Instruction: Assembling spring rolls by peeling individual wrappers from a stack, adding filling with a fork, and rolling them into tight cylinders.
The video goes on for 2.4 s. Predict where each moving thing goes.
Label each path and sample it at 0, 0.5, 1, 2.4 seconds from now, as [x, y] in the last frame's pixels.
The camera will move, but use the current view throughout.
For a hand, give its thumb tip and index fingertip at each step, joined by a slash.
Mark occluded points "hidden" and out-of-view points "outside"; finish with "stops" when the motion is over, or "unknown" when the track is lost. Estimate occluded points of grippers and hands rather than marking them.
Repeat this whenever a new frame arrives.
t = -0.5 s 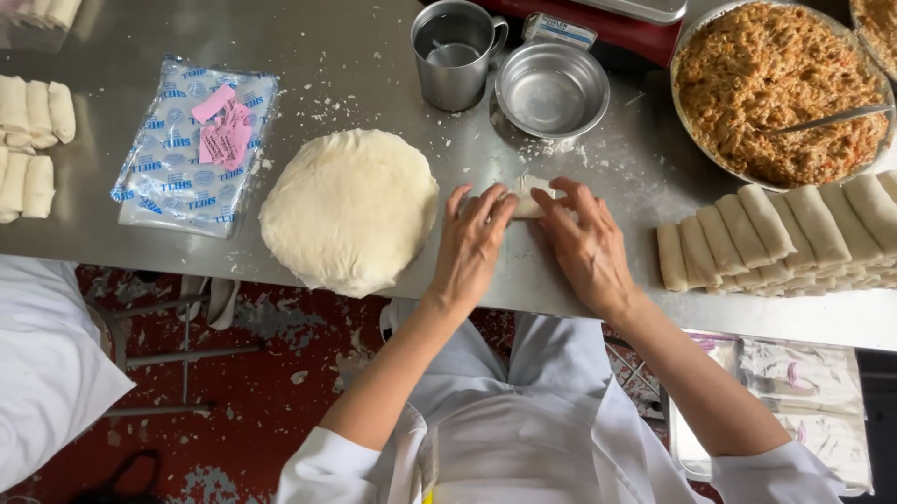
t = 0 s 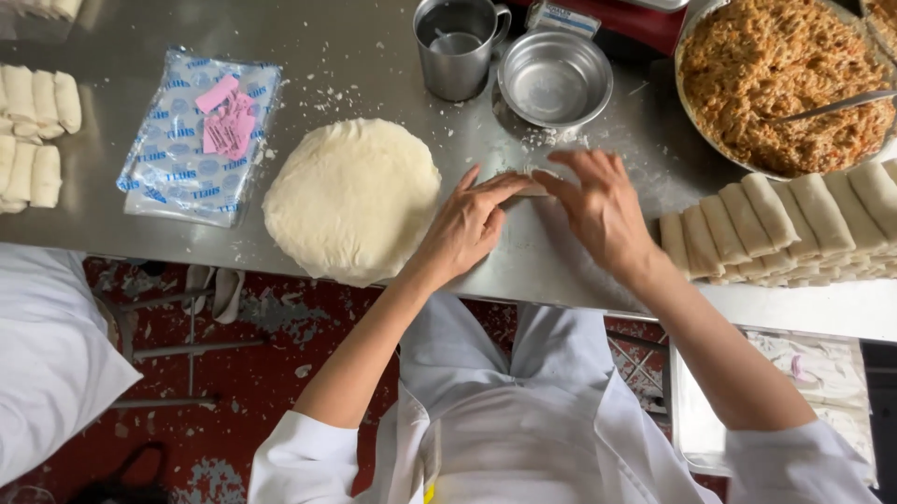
pale spring roll: [530, 188] [528, 178] [528, 284] [639, 265]
left hand: [500, 205]/[535, 179] [507, 193]/[525, 174] [526, 299]/[530, 261] [621, 319]/[632, 297]
right hand: [548, 192]/[541, 183] [535, 193]/[532, 174] [550, 284]/[540, 236] [631, 292]/[636, 277]

